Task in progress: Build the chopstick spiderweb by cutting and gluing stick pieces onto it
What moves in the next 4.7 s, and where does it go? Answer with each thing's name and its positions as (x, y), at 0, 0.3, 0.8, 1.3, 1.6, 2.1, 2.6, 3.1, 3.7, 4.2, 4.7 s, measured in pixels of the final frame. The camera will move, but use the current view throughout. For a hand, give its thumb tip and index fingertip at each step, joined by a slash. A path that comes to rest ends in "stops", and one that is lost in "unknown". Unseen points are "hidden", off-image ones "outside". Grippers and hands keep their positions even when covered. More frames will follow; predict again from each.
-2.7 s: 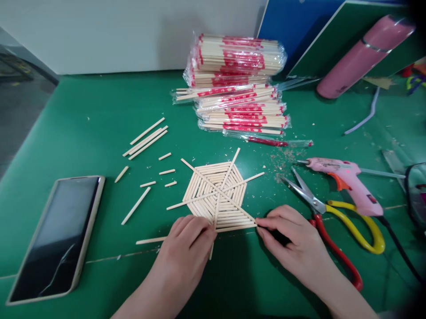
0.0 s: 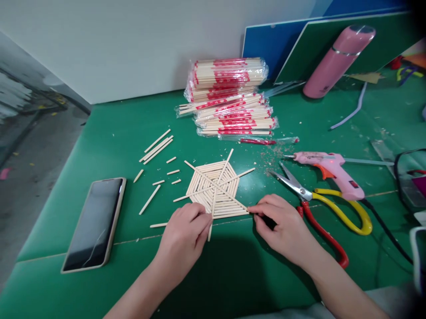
red and yellow handled scissors: (317, 206) (317, 206) (317, 206) (317, 206) (317, 206) (317, 206) (317, 206) (312, 204) (312, 204) (302, 210) (291, 217)
long wooden chopstick: (200, 219) (200, 220) (200, 220) (198, 220) (196, 222) (184, 190) (179, 193) (185, 195) stops
left hand: (207, 221)/(213, 223) (210, 220)/(215, 222) (210, 221)/(215, 221) (207, 220)/(213, 222) (203, 220)/(213, 221) (178, 197)/(184, 194) (181, 197)/(187, 193) (189, 199)/(193, 194) (187, 198)/(190, 194) (188, 197)/(191, 193) (185, 199)/(189, 196)
right hand: (259, 216)/(247, 215) (258, 217)/(247, 213) (257, 216)/(247, 214) (256, 216)/(247, 216) (255, 216)/(246, 216) (279, 205)/(274, 190) (328, 216)/(331, 205) (332, 210)/(332, 201) (334, 211)/(330, 204) unknown

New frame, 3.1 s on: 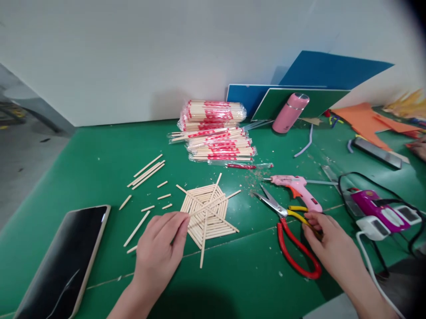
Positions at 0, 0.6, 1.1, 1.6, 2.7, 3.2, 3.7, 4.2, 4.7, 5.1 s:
red and yellow handled scissors: (290, 221) (291, 221) (283, 227) (273, 235) (222, 246) (227, 252) (232, 254) (228, 253) stops
long wooden chopstick: (183, 220) (182, 220) (183, 220) (180, 221) (190, 229) (195, 234) (199, 235) (196, 237) stops
left hand: (187, 223)/(190, 218) (185, 223)/(188, 218) (186, 221)/(188, 217) (183, 223)/(187, 220) (184, 236)/(192, 236) (192, 238)/(201, 236) (198, 238)/(204, 236) (196, 238)/(202, 236) stops

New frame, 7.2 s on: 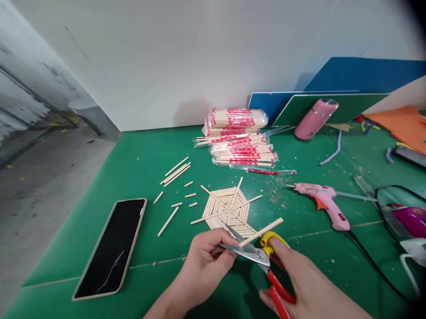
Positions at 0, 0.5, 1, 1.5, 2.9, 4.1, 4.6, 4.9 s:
left hand: (245, 249)/(240, 253) (233, 245)/(242, 244) (238, 248)/(240, 253) (238, 248)/(243, 252) (247, 254)/(242, 262) (243, 249)/(248, 257) (245, 251)/(242, 261) (244, 243)/(246, 253)
right hand: (268, 291)/(261, 258) (264, 289)/(261, 254) (271, 293)/(261, 256) (270, 296)/(264, 256) (275, 294)/(264, 259) (269, 296)/(268, 261) (274, 292)/(269, 267) (274, 285)/(272, 268)

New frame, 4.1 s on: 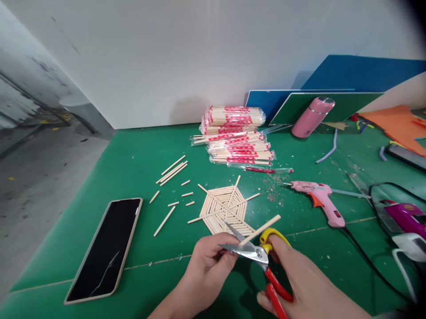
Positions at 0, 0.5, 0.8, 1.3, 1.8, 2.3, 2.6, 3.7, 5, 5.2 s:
red and yellow handled scissors: (268, 261) (271, 266) (271, 262) (271, 263) (270, 261) (274, 267) (270, 259) (274, 265) (302, 222) (305, 226)
long wooden chopstick: (236, 247) (235, 250) (235, 243) (238, 249) (237, 246) (240, 256) (238, 244) (241, 256) (223, 221) (226, 227)
left hand: (240, 249)/(245, 256) (242, 250)/(240, 260) (241, 242)/(243, 252) (242, 250)/(248, 265) (237, 251)/(248, 257) (242, 266)/(249, 272) (241, 250)/(250, 259) (248, 266)/(246, 278) (224, 227)/(227, 229) (228, 230)/(231, 235)
right hand: (266, 295)/(265, 260) (271, 290)/(267, 265) (271, 283)/(269, 266) (270, 285)/(267, 260) (267, 285)/(266, 256) (273, 291)/(272, 269) (267, 280)/(268, 257) (277, 298)/(269, 253) (305, 233)/(312, 216) (310, 228)/(309, 216)

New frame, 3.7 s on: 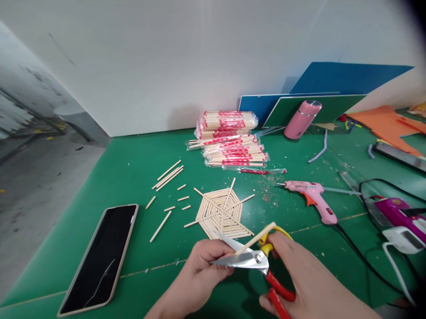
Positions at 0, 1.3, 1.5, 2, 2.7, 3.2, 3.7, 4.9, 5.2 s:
red and yellow handled scissors: (268, 264) (296, 221) (297, 224) (297, 224) (297, 224) (297, 224) (297, 224) (296, 221) (293, 220)
long wooden chopstick: (234, 255) (216, 222) (220, 228) (216, 241) (214, 238) (177, 236) (167, 223) (164, 218) (164, 218)
short cut chopstick piece: hidden hidden hidden hidden hidden (274, 192) (274, 198) (237, 228) (235, 226)
left hand: (241, 266)/(240, 278) (218, 228)/(222, 231) (222, 232)/(226, 236) (225, 239)/(229, 239) (220, 235)/(224, 234) (205, 225)/(206, 225) (191, 210)/(189, 202) (226, 240)/(232, 236) (225, 238)/(231, 234)
right hand: (272, 297)/(264, 253) (299, 232)/(306, 214) (301, 226)/(301, 214) (242, 233)/(234, 228) (234, 230)/(233, 233) (279, 199)/(271, 194) (280, 203)/(272, 198) (315, 227)/(313, 220) (310, 227)/(310, 228)

